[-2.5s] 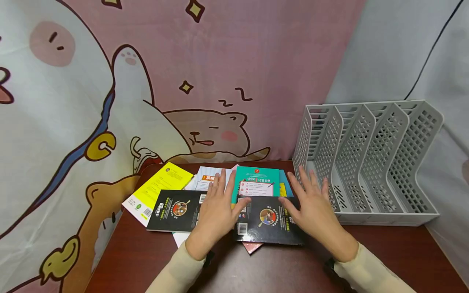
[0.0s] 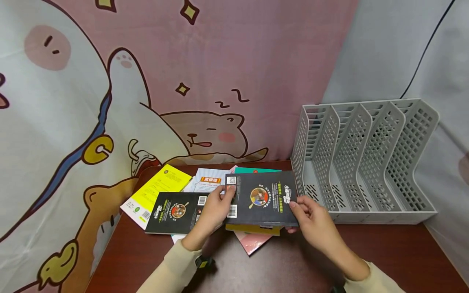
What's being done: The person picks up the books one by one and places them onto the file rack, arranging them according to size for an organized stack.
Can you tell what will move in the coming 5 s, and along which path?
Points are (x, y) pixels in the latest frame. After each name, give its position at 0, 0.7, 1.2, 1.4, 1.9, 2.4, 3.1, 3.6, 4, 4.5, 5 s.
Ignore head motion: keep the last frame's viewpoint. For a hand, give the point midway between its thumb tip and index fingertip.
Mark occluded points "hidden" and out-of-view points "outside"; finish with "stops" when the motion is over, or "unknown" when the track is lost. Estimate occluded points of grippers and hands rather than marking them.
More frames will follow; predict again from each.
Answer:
black paperback book: (262, 199) (263, 199) (265, 197) (267, 195) (268, 208) (267, 205) (273, 191) (274, 195) (284, 191) (305, 181) (348, 159)
left hand: (237, 189) (241, 185) (242, 186) (241, 183) (257, 197) (258, 192) (261, 186) (262, 191) (269, 194) (278, 198) (296, 194)
right hand: (293, 206) (291, 186) (291, 182) (291, 178) (285, 180) (285, 176) (287, 167) (284, 171) (293, 171) (318, 163) (366, 141)

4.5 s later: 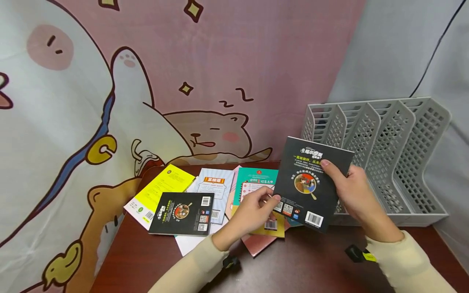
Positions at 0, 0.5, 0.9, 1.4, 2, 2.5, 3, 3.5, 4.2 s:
black paperback book: (311, 182) (356, 160) (363, 153) (339, 148) (324, 148) (318, 156) (315, 160) (315, 159) (319, 154)
left hand: (283, 200) (302, 196) (316, 193) (322, 193) stops
right hand: (324, 163) (375, 142) (382, 137) (355, 137) (335, 141) (322, 146) (314, 150) (310, 154) (329, 147)

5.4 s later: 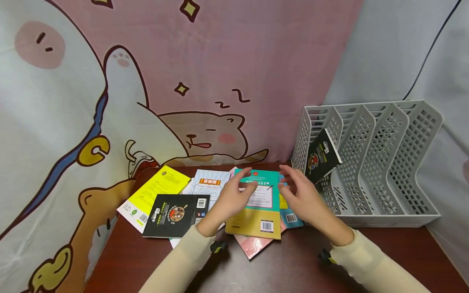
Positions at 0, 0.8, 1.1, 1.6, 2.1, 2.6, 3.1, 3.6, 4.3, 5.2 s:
teal and yellow book: (255, 202) (255, 202) (255, 202) (256, 198) (257, 193) (262, 178) (260, 177) (259, 178) (262, 182) (268, 184)
left hand: (258, 175) (237, 192) (235, 192) (237, 192) (238, 192) (250, 176) (250, 176) (248, 177) (250, 179) (254, 179)
right hand: (282, 176) (280, 196) (280, 196) (277, 194) (276, 189) (284, 177) (280, 177) (279, 177) (283, 167) (289, 147)

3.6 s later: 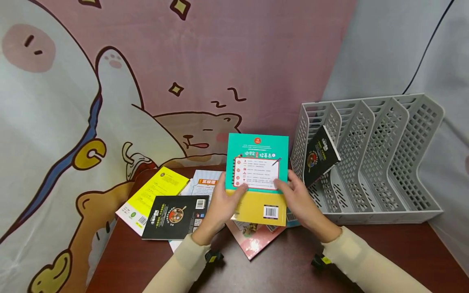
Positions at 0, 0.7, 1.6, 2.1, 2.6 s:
teal and yellow book: (256, 178) (260, 181) (266, 184) (269, 184) (276, 180)
left hand: (246, 177) (248, 179) (252, 179) (255, 181) (256, 184)
right hand: (277, 176) (281, 166) (287, 145) (282, 151) (293, 152)

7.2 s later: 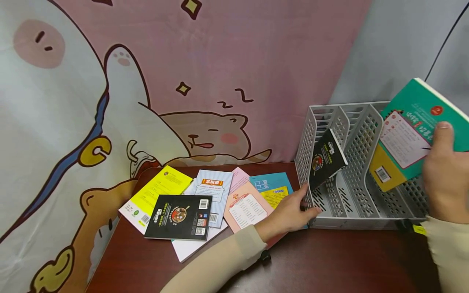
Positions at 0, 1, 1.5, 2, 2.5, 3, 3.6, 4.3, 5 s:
teal and yellow book: (414, 135) (406, 142) (397, 147) (384, 155) (382, 161) (378, 162) (392, 155) stops
left hand: (317, 196) (317, 197) (317, 196) (317, 196) (317, 196) (318, 196) (310, 191) (263, 177) (243, 188)
right hand: (455, 122) (445, 123) (409, 131) (391, 143) (383, 149) (396, 135) (362, 154) (294, 180) (281, 199)

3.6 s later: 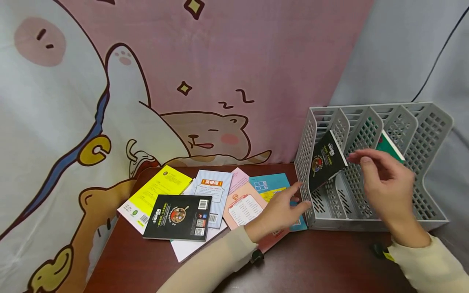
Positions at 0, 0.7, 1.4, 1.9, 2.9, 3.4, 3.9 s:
salmon pink book: (247, 212) (247, 212) (247, 212) (247, 212) (254, 217) (254, 218) (258, 213)
left hand: (310, 192) (263, 178) (243, 189) (235, 201) (247, 188) stops
right hand: (362, 155) (294, 181) (281, 200) (274, 207) (291, 235) (289, 243) (283, 225)

